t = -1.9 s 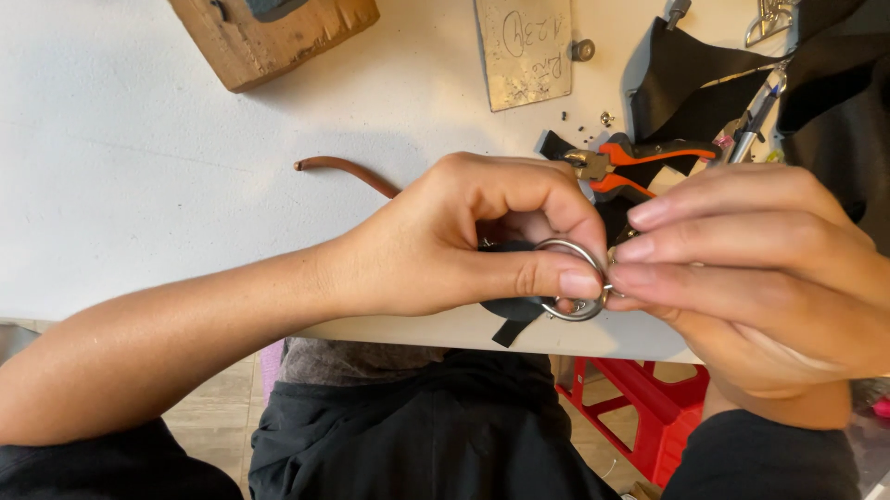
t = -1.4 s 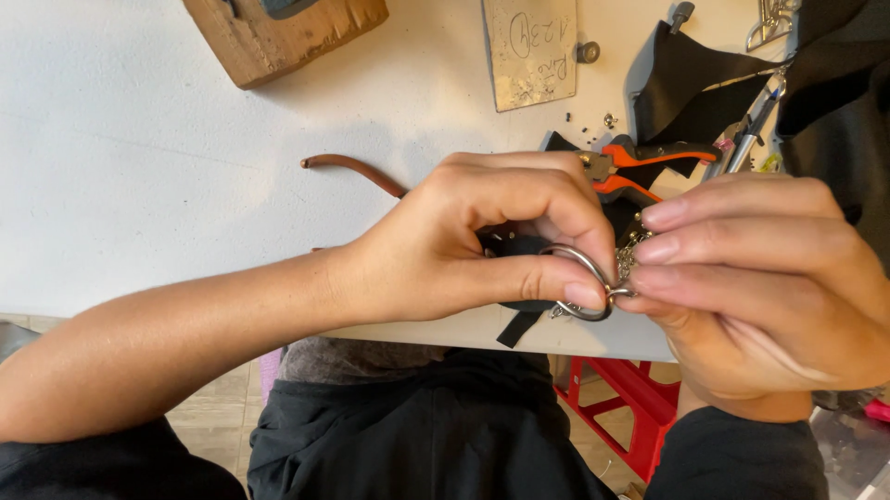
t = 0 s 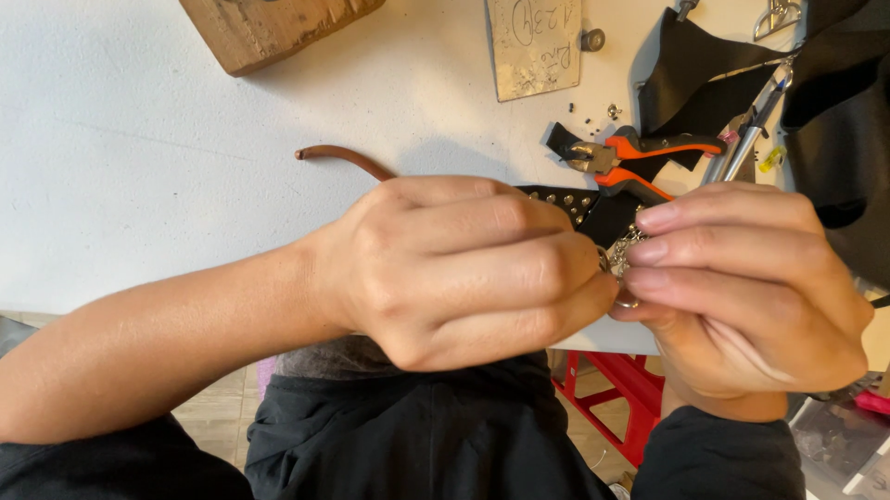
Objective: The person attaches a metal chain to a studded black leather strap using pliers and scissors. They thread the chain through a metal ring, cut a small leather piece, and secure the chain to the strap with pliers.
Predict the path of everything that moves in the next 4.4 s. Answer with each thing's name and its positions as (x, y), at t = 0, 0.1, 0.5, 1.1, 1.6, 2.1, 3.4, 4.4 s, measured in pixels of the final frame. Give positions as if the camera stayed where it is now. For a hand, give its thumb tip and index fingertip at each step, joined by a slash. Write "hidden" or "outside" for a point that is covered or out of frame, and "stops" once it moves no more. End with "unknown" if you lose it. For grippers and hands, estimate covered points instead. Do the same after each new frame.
large silver metal ring: (604, 264) (592, 244) (543, 156) (516, 87) (553, 195) (540, 214) (528, 182) (525, 205)
studded black leather strap with chain: (573, 207) (579, 205) (528, 233) (543, 240) (623, 239) (641, 223) (646, 202) (620, 205)
brown-handled needle-nose pliers: (369, 164) (369, 164) (369, 164) (369, 164) (492, 274) (507, 271) (646, 210) (640, 232)
left hand: (613, 279)/(592, 281) (600, 267)/(595, 264) (577, 187)/(606, 168) (514, 53)/(518, 84) (582, 208)/(583, 179) (570, 231)/(580, 203) (553, 194)/(576, 182) (556, 229)/(579, 203)
right hand: (629, 299)/(637, 277) (628, 292)/(635, 272) (625, 213)/(656, 182) (358, 317)/(358, 306) (431, 315)/(470, 288) (466, 296)/(499, 277) (601, 235)/(659, 236) (614, 261)/(636, 168)

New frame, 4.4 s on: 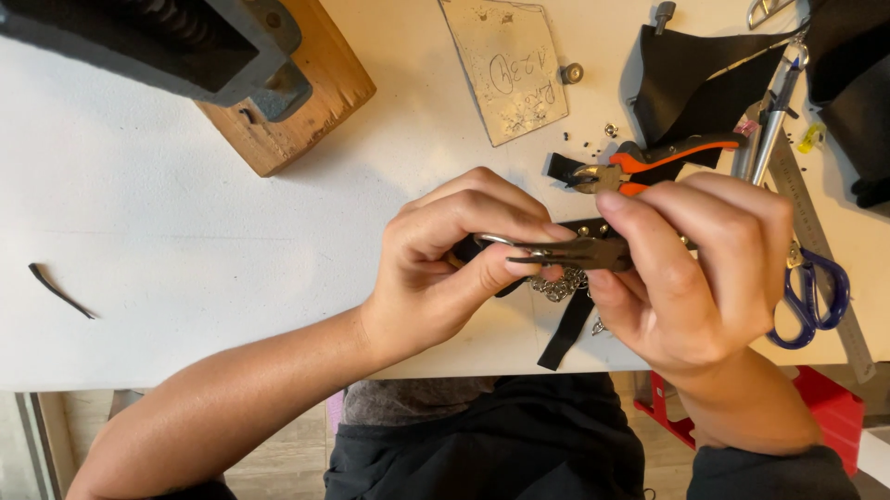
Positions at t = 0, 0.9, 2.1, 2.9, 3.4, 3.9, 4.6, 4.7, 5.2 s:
large silver metal ring: (503, 243) (533, 271) (537, 278) (544, 275) (543, 305) (542, 316) (554, 329) (555, 331) (565, 340)
studded black leather strap with chain: (591, 229) (599, 239) (592, 234) (578, 232) (566, 242) (558, 259) (648, 259) (576, 257) (567, 253)
brown-handled needle-nose pliers: (609, 253) (670, 282) (694, 297) (667, 311) (685, 344) (647, 361) (685, 360) (672, 360) (666, 357)
left hand: (534, 260)/(555, 232) (557, 290)/(584, 271) (569, 299)/(582, 269) (558, 279)/(569, 256) (570, 337)/(581, 279) (537, 328)/(526, 316) (570, 362)/(602, 290) (560, 357)/(575, 307) (550, 340)/(558, 310)
right hand: (598, 282)/(611, 189) (658, 308)/(671, 229) (686, 324)/(702, 251) (667, 333)/(699, 280) (692, 359)/(713, 305) (653, 370)/(680, 317) (700, 363)/(715, 314) (686, 366)/(706, 320) (684, 369)/(698, 317)

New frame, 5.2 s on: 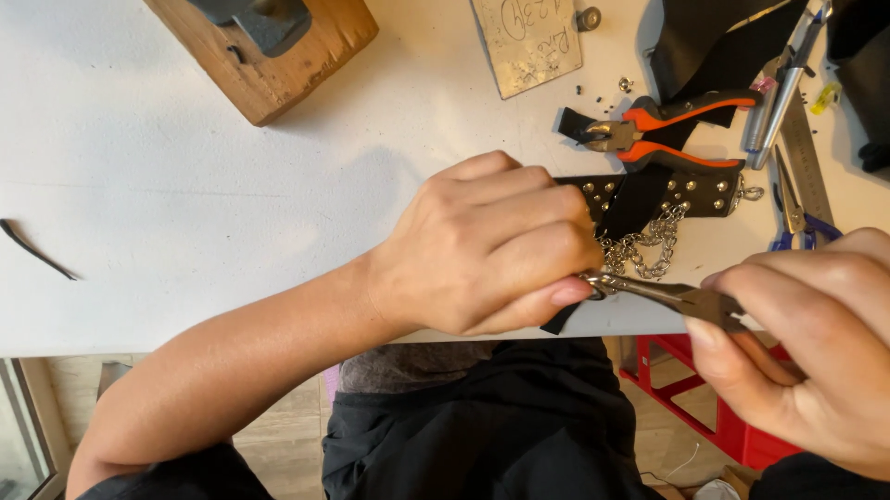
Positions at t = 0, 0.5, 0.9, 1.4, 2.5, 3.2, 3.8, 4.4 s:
large silver metal ring: (590, 289) (571, 308) (577, 330) (570, 301) (596, 307) (608, 309) stops
studded black leather strap with chain: (595, 196) (586, 206) (587, 203) (590, 198) (574, 206) stops
brown-handled needle-nose pliers: (699, 304) (691, 321) (710, 319) (730, 283) (685, 308) (680, 317) (673, 332) (670, 329)
left hand: (578, 286)/(579, 261) (566, 280)/(555, 286) (579, 298)/(574, 298) (546, 259)/(591, 295) (621, 341)/(598, 269) (605, 312)/(616, 268) (600, 312)/(623, 278) (598, 310)/(618, 277)
right hand: (700, 324)/(716, 272) (686, 338)/(721, 286) (705, 341)/(727, 275) (728, 321)/(714, 244) (682, 337)/(691, 253) (674, 340)/(690, 268) (661, 358)/(702, 296) (658, 359)/(703, 295)

